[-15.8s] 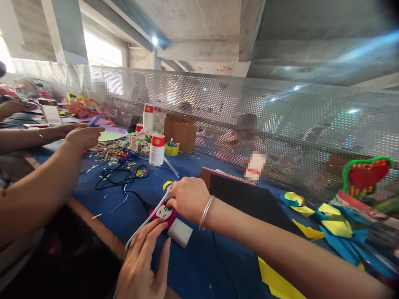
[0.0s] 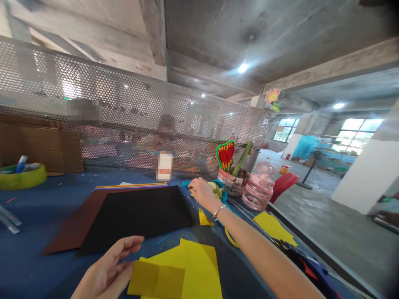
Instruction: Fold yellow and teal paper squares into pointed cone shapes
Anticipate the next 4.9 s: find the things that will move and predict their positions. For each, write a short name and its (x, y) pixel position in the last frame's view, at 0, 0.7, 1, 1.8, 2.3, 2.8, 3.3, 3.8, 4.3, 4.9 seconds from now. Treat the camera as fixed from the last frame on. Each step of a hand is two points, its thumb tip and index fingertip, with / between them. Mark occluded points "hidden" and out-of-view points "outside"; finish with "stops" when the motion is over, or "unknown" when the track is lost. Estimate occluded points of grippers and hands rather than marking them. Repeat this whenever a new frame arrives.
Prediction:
teal folded paper cone: (187, 184) (158, 238) (151, 247) (142, 240) (144, 243) (143, 245) (145, 245) (141, 241) (142, 244) (146, 251)
pale yellow folded paper cone: hidden (195, 196) (195, 196) (194, 189) (175, 224) (165, 237) (166, 244) (174, 231) stops
left hand: (136, 252)/(141, 240) (151, 228)/(164, 221) (157, 238)/(164, 229) (139, 223)/(151, 218) (146, 226)/(153, 223) (155, 233)/(157, 224) (157, 232)/(159, 226) (153, 227)/(154, 221) (155, 230)/(156, 221) (163, 235)/(161, 235)
right hand: (188, 189)/(189, 187) (170, 245)/(167, 246) (174, 245)/(159, 241) (195, 191)/(197, 188) (186, 213)/(184, 204) (176, 225)/(173, 224) (163, 239)/(161, 229) (173, 229)/(171, 225) (172, 226)/(172, 221) (170, 229)/(171, 221)

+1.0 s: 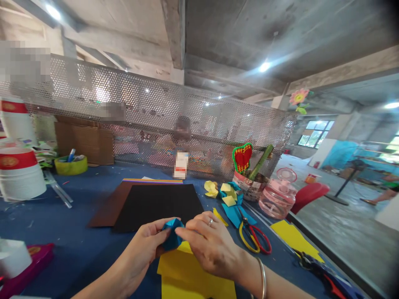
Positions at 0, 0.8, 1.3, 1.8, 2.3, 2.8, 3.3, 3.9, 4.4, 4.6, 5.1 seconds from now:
teal folded paper cone: (173, 233) (165, 227) (166, 228) (166, 230) (167, 231) (164, 227) (165, 229) (168, 235) (167, 239) (164, 238) (164, 237)
pale yellow folded paper cone: (212, 193) (209, 188) (193, 216) (186, 225) (188, 231) (194, 222) (195, 220) (193, 220) (190, 222) (188, 225) (188, 227)
left hand: (179, 225)/(183, 220) (162, 212)/(171, 209) (169, 214)/(174, 213) (177, 221)/(177, 214) (178, 221)/(179, 216) (175, 216)/(174, 212) (176, 219)/(176, 212) (183, 224)/(180, 224) (181, 224)/(178, 228) stops
right hand: (192, 235)/(179, 228) (210, 191)/(212, 188) (202, 209)/(200, 200) (193, 219)/(191, 217) (183, 228)/(181, 220) (190, 221)/(189, 218) (190, 219)/(190, 214) (189, 220)/(189, 213) (184, 233)/(180, 203) (189, 225)/(180, 205) (194, 215)/(183, 212)

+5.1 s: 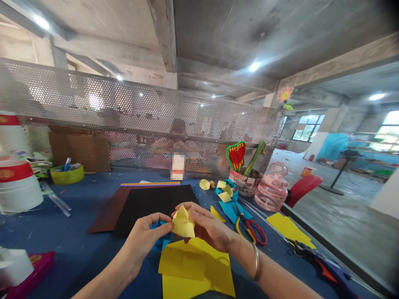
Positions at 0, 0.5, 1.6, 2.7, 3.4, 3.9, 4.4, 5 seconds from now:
teal folded paper cone: (162, 236) (161, 235) (156, 223) (160, 209) (169, 215) (170, 222) (167, 221) (170, 220)
pale yellow folded paper cone: (183, 223) (182, 220) (179, 215) (176, 228) (174, 235) (177, 236) (180, 232) (201, 201)
left hand: (176, 222)/(174, 225) (174, 221)/(171, 226) (168, 219)/(169, 219) (159, 207)/(162, 193) (166, 217)/(174, 200) (167, 224)/(183, 211) (169, 218)/(177, 209) (182, 213)/(180, 207)
right hand: (189, 212)/(179, 210) (187, 219)/(176, 206) (182, 219)/(180, 207) (187, 225)/(188, 238) (187, 234)/(187, 243) (188, 231)/(183, 239) (188, 220)/(184, 228) (207, 196)/(206, 202)

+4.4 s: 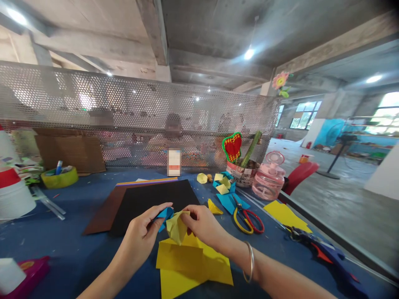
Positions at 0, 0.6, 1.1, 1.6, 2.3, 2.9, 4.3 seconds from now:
creased yellow paper square: (180, 257) (180, 257) (180, 257) (180, 257) (184, 223) (173, 242) (169, 251)
teal folded paper cone: (165, 217) (168, 215) (195, 201) stops
pale yellow folded paper cone: (177, 227) (198, 195) (202, 196) stops
left hand: (164, 215)/(171, 204) (177, 209)/(176, 202) (194, 205)/(191, 193) (166, 248)/(174, 237) (157, 221)/(161, 215) (167, 229)/(173, 229) (165, 227)/(170, 233)
right hand: (184, 215)/(180, 223) (203, 189)/(203, 196) (215, 197)/(213, 192) (198, 220)/(192, 223) (194, 239)/(196, 245) (188, 253)/(187, 258) (188, 258)/(180, 259)

